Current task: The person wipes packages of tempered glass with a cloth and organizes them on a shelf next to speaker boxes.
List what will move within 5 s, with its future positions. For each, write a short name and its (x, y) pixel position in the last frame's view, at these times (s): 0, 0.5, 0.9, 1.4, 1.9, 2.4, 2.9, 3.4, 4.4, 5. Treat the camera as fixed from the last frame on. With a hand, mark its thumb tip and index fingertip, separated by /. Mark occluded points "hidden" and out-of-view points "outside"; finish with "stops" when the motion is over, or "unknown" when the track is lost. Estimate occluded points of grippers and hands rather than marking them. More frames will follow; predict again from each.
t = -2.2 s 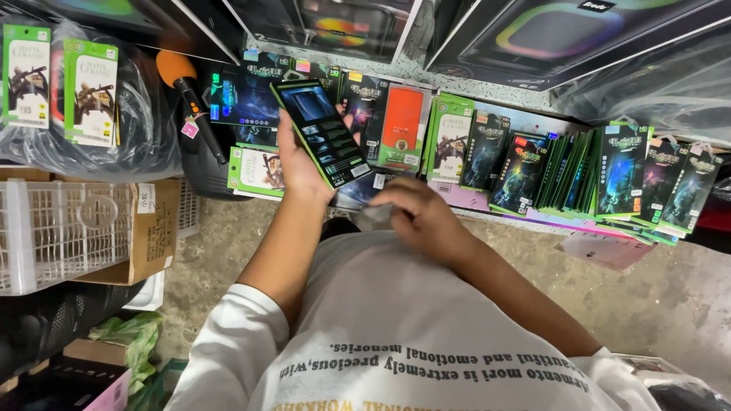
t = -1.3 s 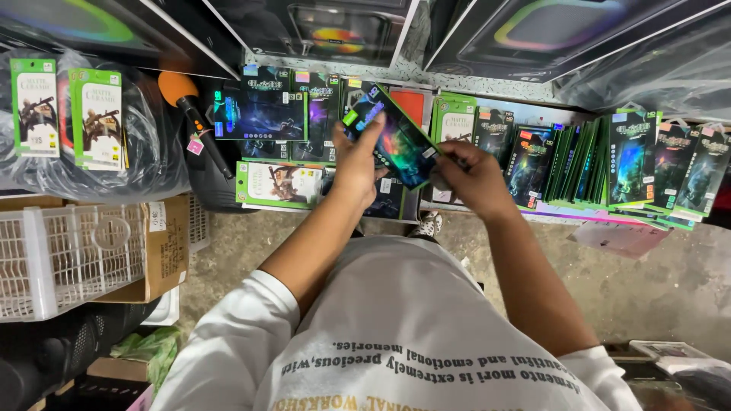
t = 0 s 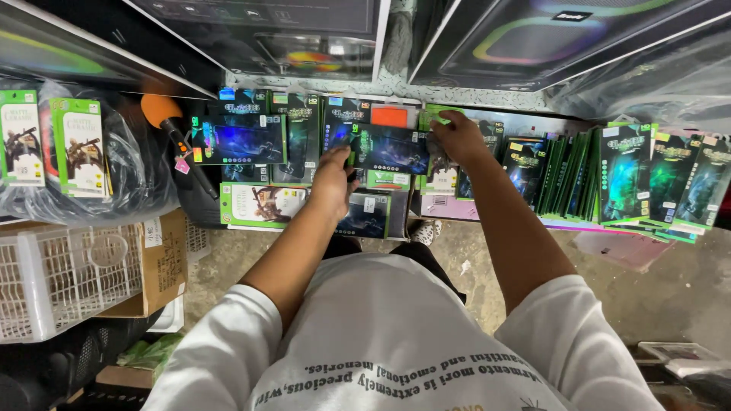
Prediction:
gray wiping cloth: hidden (492, 194) (501, 203) (511, 213) (517, 226) (594, 144) (520, 152) (497, 217) (547, 227) (518, 240)
holographic tempered glass package: (391, 148) (404, 159) stops
holographic tempered glass package: (523, 169) (523, 169) (510, 187) (506, 194) (502, 204) (529, 201) (515, 201) (496, 173) (509, 185) (488, 200)
left hand: (348, 151)/(348, 148) (431, 185)/(434, 182) (478, 206)/(475, 209) (487, 211)/(483, 208) (481, 182)/(500, 196) (501, 175)/(526, 185) (483, 171)/(510, 177) (468, 160)/(477, 156) (478, 173)/(474, 158) (443, 168)/(499, 169)
right hand: (429, 128)/(438, 119) (487, 196)/(492, 191) (506, 205)/(522, 188) (515, 206)/(520, 194) (519, 206)/(512, 196) (595, 161)/(600, 130) (535, 184)/(512, 161) (514, 243)/(491, 223) (525, 230)/(528, 218) (527, 254)/(512, 232)

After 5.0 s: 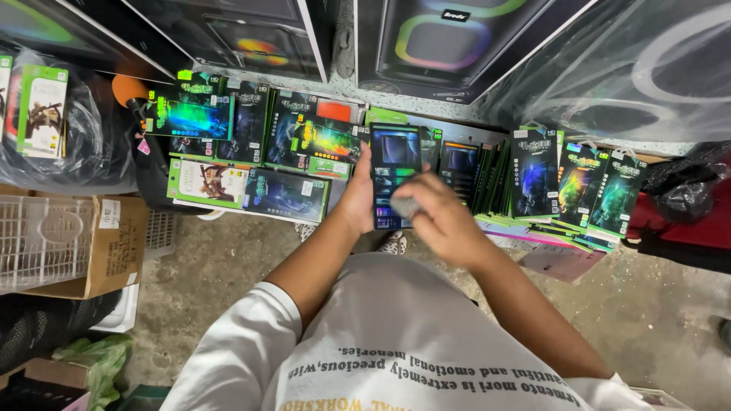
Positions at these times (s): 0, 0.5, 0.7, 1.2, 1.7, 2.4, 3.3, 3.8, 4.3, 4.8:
gray wiping cloth: (405, 204) (400, 133) (398, 143) (421, 136) (405, 152) (388, 202) (365, 201) (348, 209) (339, 210) (330, 203)
holographic tempered glass package: (396, 176) (407, 198) (408, 198) (420, 198) (418, 195) (400, 172) (315, 147) (307, 164) (298, 156) (288, 145)
left hand: (356, 143)/(413, 152) (384, 153)/(429, 169) (383, 154)/(428, 172) (400, 155)/(440, 174) (393, 155)/(435, 176) (362, 150)/(413, 149) (306, 127)/(310, 131) (282, 164)/(287, 157) (276, 165)/(274, 147) (270, 162)/(265, 135)
right hand: (414, 218)/(400, 196) (412, 163)/(396, 132) (416, 168)/(394, 143) (427, 166)/(415, 143) (422, 178)/(401, 158) (406, 226)/(386, 214) (352, 197)/(353, 173) (343, 191)/(336, 182) (336, 192)/(329, 182) (329, 181)/(321, 173)

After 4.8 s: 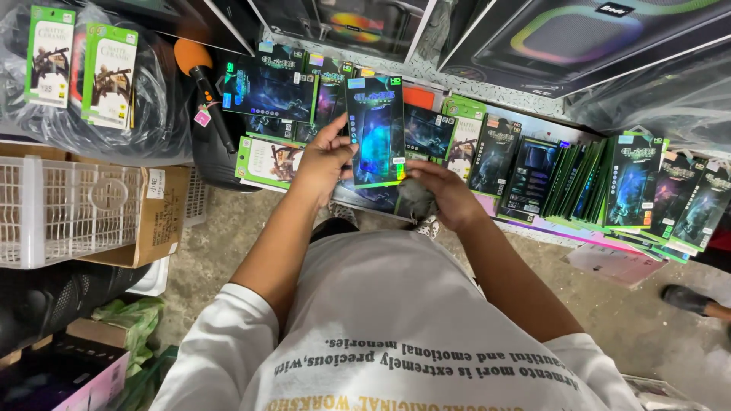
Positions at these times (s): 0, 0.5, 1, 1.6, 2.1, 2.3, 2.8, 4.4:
gray wiping cloth: (415, 198) (436, 170) (446, 148) (448, 148) (451, 160) (466, 167) (469, 171) (453, 160)
holographic tempered glass package: (426, 132) (426, 132) (406, 128) (413, 132) (420, 130) (439, 123) (453, 116) (400, 115)
holographic tempered glass package: (376, 131) (347, 114) (308, 105) (303, 99) (309, 96) (316, 95) (378, 118) hidden
left hand: (354, 149)/(350, 118) (332, 136)/(327, 103) (304, 127)/(298, 94) (302, 123)/(300, 92) (308, 122)/(305, 93) (315, 121)/(312, 92) (375, 135)/(373, 109) (349, 111)/(351, 100)
right hand: (417, 174)/(406, 164) (438, 146)/(429, 144) (459, 122)/(449, 121) (447, 125)/(460, 124) (454, 139)/(448, 140) (469, 141)/(467, 144) (482, 146)/(473, 148) (459, 130)/(455, 131)

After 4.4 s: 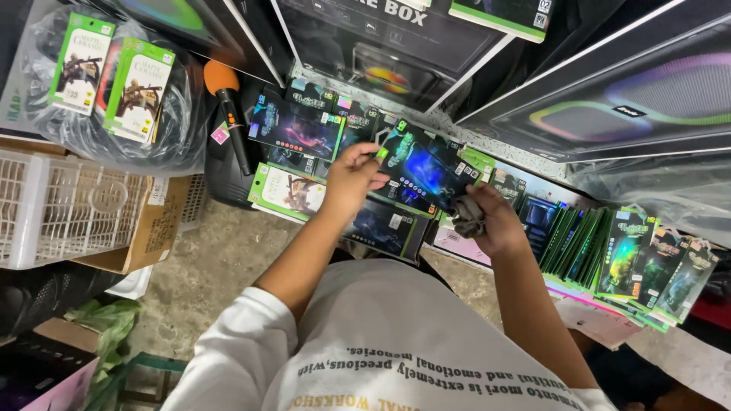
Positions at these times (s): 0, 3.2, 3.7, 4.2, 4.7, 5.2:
gray wiping cloth: (468, 216) (492, 40) (539, 124) (514, 257) (440, 231) (438, 205)
holographic tempered glass package: (425, 169) hidden hidden hidden hidden (303, 67)
holographic tempered glass package: hidden hidden (488, 41) (497, 173) (428, 177) (433, 170)
left hand: (377, 160)/(380, 149) outside (253, 48)/(243, 68) unknown
right hand: (477, 188)/(473, 188) (597, 38)/(590, 47) (552, 51)/(548, 60) (511, 229)/(512, 222) (442, 212)/(442, 215) (429, 193)/(451, 191)

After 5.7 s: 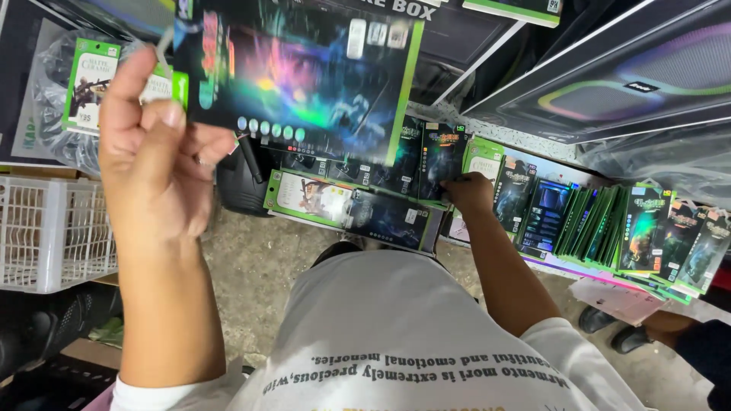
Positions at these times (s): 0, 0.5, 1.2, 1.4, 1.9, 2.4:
gray wiping cloth: (448, 194) (451, 197) hidden hidden hidden (478, 202)
holographic tempered glass package: (299, 82) (317, 58) (322, 139) (325, 143) (321, 136) (361, 141)
holographic tempered glass package: (441, 161) (440, 161) (436, 157) (436, 157) (440, 170) (462, 174)
left hand: (172, 110)/(150, 66) (188, 83)/(191, 46) (236, 134)/(245, 111) (238, 136)/(246, 114) (236, 133)/(245, 111) (292, 142)/(298, 123)
right hand: (442, 183)/(459, 183) (443, 182)/(447, 186) (405, 168)/(467, 127) (405, 176)/(459, 127) (426, 175)/(468, 160) (471, 178)/(472, 181)

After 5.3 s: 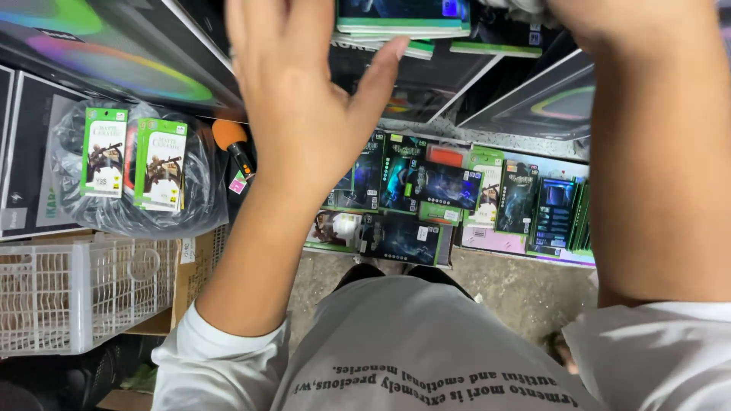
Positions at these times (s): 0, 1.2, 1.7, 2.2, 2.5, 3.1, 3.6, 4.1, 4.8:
gray wiping cloth: (523, 9) hidden hidden (596, 202) (585, 219) (488, 191) (397, 254) (404, 259) (350, 147)
holographic tempered glass package: (554, 213) (554, 213) (549, 211) (563, 192) (534, 236) (421, 189) (347, 194) (350, 189) (371, 203)
left hand: (379, 55)/outside (535, 234)/(532, 234) (530, 233)/(521, 239) (541, 209)/(531, 195) (496, 195)/(488, 185) (378, 189)/(427, 186) (292, 189)/(348, 152) (295, 182)/(363, 151) (319, 166)/(398, 162)
right hand: (636, 1)/(631, 8) (540, 261)/(556, 223) (548, 252)/(550, 225) (604, 212)/(604, 197) (582, 201)/(566, 180) (473, 171)/(464, 172) (394, 219)/(393, 223) (392, 226)/(390, 237) (390, 161)/(355, 145)

